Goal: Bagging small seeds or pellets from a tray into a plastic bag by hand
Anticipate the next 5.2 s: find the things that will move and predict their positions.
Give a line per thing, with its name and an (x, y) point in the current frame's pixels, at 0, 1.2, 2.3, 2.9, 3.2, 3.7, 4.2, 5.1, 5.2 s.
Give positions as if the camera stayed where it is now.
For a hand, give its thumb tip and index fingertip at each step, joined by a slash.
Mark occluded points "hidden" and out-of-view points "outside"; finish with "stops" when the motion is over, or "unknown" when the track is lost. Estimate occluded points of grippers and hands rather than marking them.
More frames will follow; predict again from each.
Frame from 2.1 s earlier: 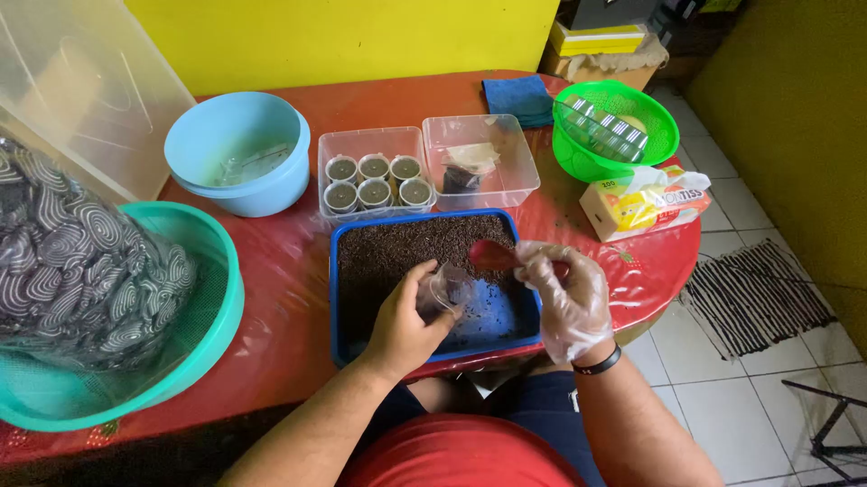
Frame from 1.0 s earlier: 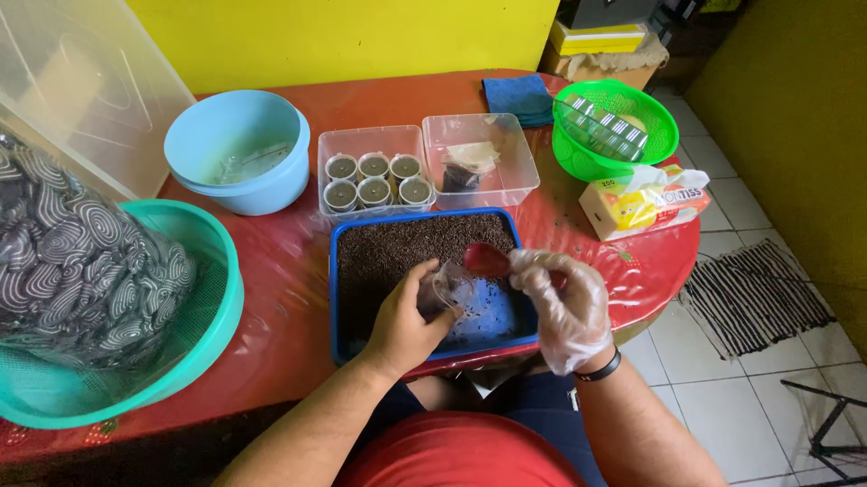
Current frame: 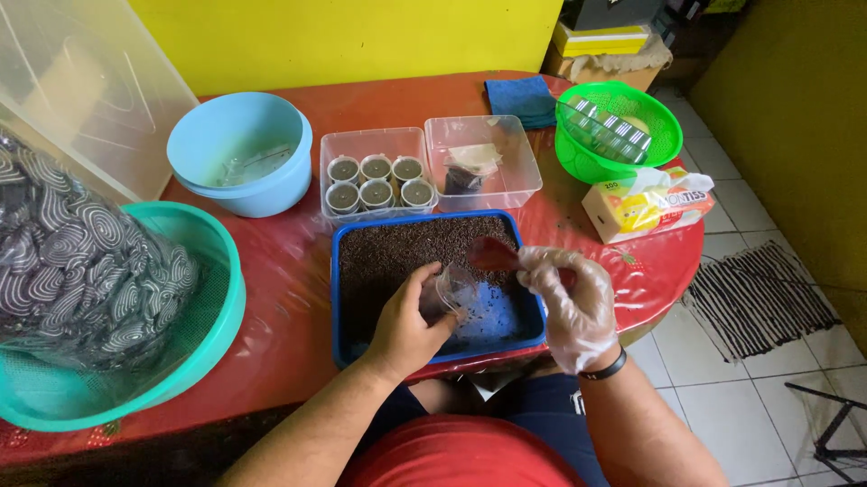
red plastic spoon: (507, 258) (498, 279) (498, 280) (497, 280) (497, 280) (497, 278) (493, 267) (508, 275) (509, 271)
right hand: (537, 260)/(529, 266) (501, 264)/(497, 268) (500, 273)/(499, 274) (499, 273)/(496, 272) (499, 272)/(498, 274) (497, 271)/(496, 271) (505, 274)/(502, 277) (523, 265)/(513, 266) (531, 262)/(521, 262)

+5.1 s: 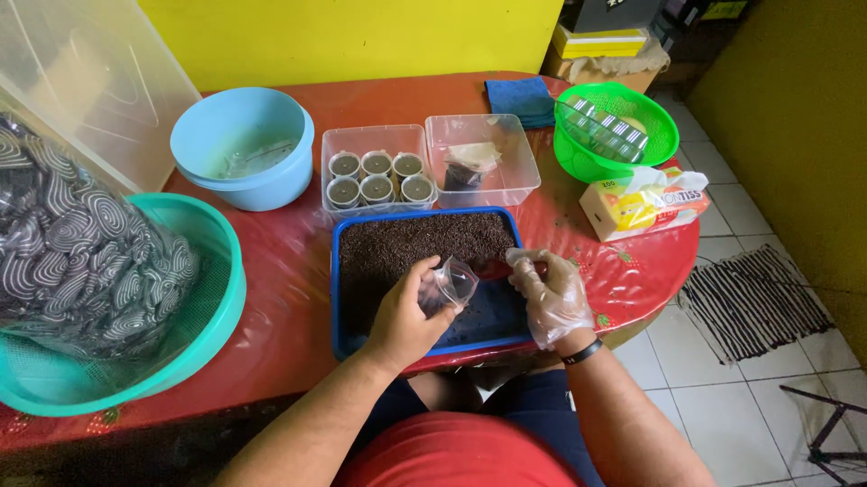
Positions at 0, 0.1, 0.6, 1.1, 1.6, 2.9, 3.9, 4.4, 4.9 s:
red plastic spoon: (505, 269) (506, 265) (512, 261) (499, 270) (496, 261) (511, 252) (494, 281) (490, 281) (483, 276)
right hand: (520, 260)/(511, 261) (529, 256)/(518, 256) (531, 252)/(522, 257) (503, 261)/(498, 265) (513, 264)/(507, 270) (536, 248)/(529, 257) (498, 265)/(491, 273) (498, 266)/(493, 273) (488, 268)/(485, 266)

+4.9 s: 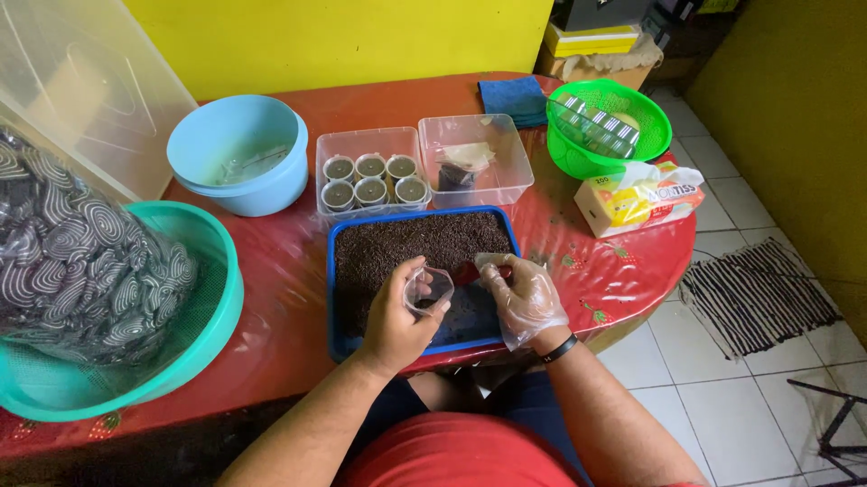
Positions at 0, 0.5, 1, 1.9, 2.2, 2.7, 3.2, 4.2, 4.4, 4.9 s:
red plastic spoon: (477, 273) (498, 253) (504, 260) (500, 250) (475, 261) (477, 281) (485, 279) (474, 260) (499, 249) (489, 276)
right hand: (482, 265)/(479, 263) (529, 241)/(521, 248) (524, 244)/(514, 250) (522, 238)/(512, 241) (492, 260)/(489, 261) (483, 267)/(479, 277) (496, 255)/(487, 264) (501, 255)/(492, 267) (522, 241)/(512, 248) (498, 258)/(497, 267)

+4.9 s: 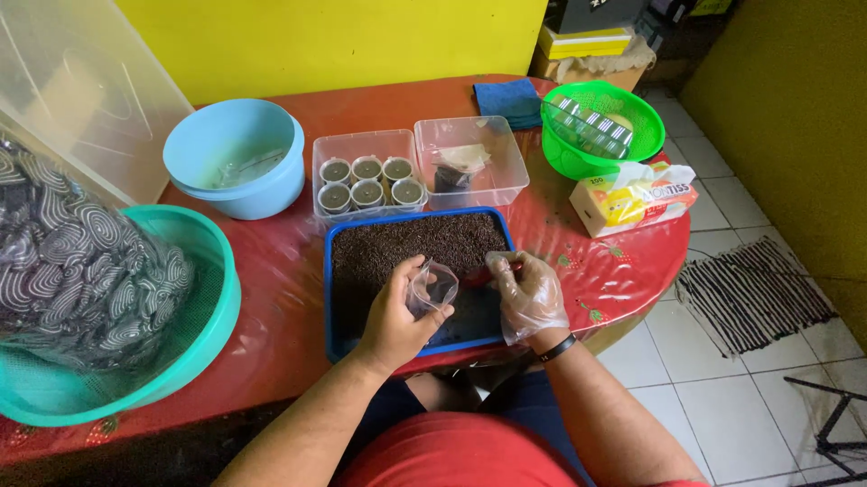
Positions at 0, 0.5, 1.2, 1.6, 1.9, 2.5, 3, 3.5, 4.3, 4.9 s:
red plastic spoon: (486, 276) (502, 256) (485, 286) (489, 271) (481, 267) (486, 246) (477, 280) (492, 241) (475, 279) (489, 246)
right hand: (495, 258)/(494, 267) (526, 241)/(514, 247) (494, 257)/(491, 269) (495, 250)/(489, 256) (485, 255)/(480, 260) (518, 239)/(507, 253) (486, 259)/(481, 268) (525, 227)/(517, 239) (479, 260)/(476, 268) (510, 234)/(501, 238)

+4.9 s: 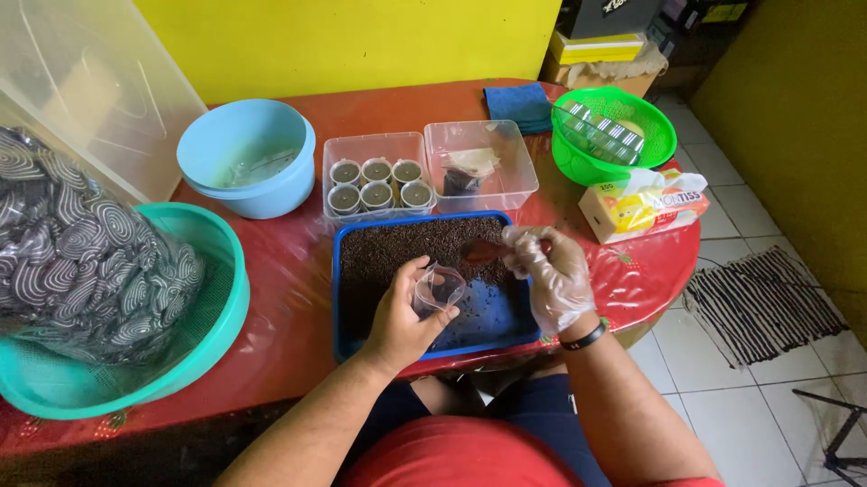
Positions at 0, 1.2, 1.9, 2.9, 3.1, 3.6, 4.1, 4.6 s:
small clear plastic bag of dark pellets: (438, 292) (437, 293) (433, 291) (402, 299) (406, 298) (413, 297) (421, 295) (418, 292)
red plastic spoon: (499, 250) (495, 259) (493, 274) (483, 291) (480, 288) (474, 277) (491, 254) (494, 278)
left hand: (456, 309)/(427, 260) (455, 309)/(428, 260) (447, 304)/(427, 260) (412, 295)/(385, 253) (421, 304)/(393, 258) (430, 313)/(401, 264) (436, 312)/(409, 260) (432, 310)/(407, 261)
right hand: (520, 238)/(511, 243) (507, 246)/(500, 251) (508, 256)/(500, 266) (497, 268)/(490, 278) (492, 269)/(487, 277) (486, 266)/(477, 274) (533, 235)/(512, 241) (530, 256)/(521, 272)

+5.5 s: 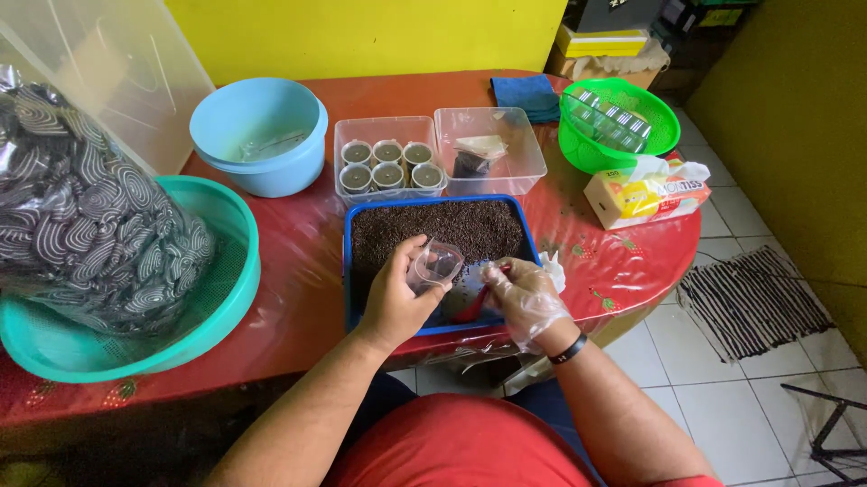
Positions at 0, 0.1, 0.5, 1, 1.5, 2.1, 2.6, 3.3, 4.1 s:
red plastic spoon: (477, 300) (472, 285) (475, 293) (484, 265) (482, 267) (483, 266) (487, 235) (485, 272) (480, 243)
right hand: (490, 268)/(487, 279) (490, 258)/(484, 268) (494, 261)/(489, 267) (505, 244)/(498, 254) (496, 247)/(490, 255) (485, 251)/(481, 257) (494, 224)/(494, 218) (496, 252)/(495, 254) (490, 241)/(481, 239)

